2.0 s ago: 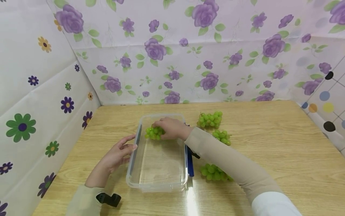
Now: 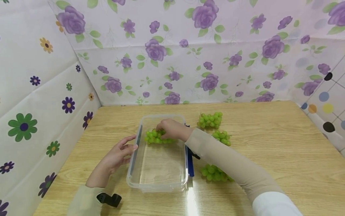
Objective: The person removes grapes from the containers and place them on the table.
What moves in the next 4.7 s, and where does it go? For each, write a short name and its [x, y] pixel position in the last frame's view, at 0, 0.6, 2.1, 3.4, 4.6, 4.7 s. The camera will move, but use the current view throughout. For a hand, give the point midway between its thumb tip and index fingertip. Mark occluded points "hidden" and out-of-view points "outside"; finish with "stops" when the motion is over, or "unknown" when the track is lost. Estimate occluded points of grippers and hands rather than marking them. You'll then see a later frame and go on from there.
bunch of green grapes: [157, 137] [158, 138] [160, 140] [161, 135] [174, 121] [178, 120]
right hand: [157, 134] [158, 136] [160, 135] [162, 129] [177, 116] [179, 116]

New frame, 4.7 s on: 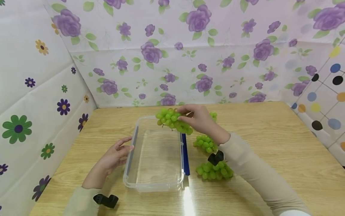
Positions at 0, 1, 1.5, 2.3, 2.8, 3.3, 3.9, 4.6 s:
bunch of green grapes: [174, 121] [193, 117] [206, 116] [225, 120] [234, 124] [239, 130] [240, 136] [240, 137]
right hand: [175, 116] [195, 112] [209, 111] [226, 115] [235, 119] [240, 126] [241, 130] [239, 131]

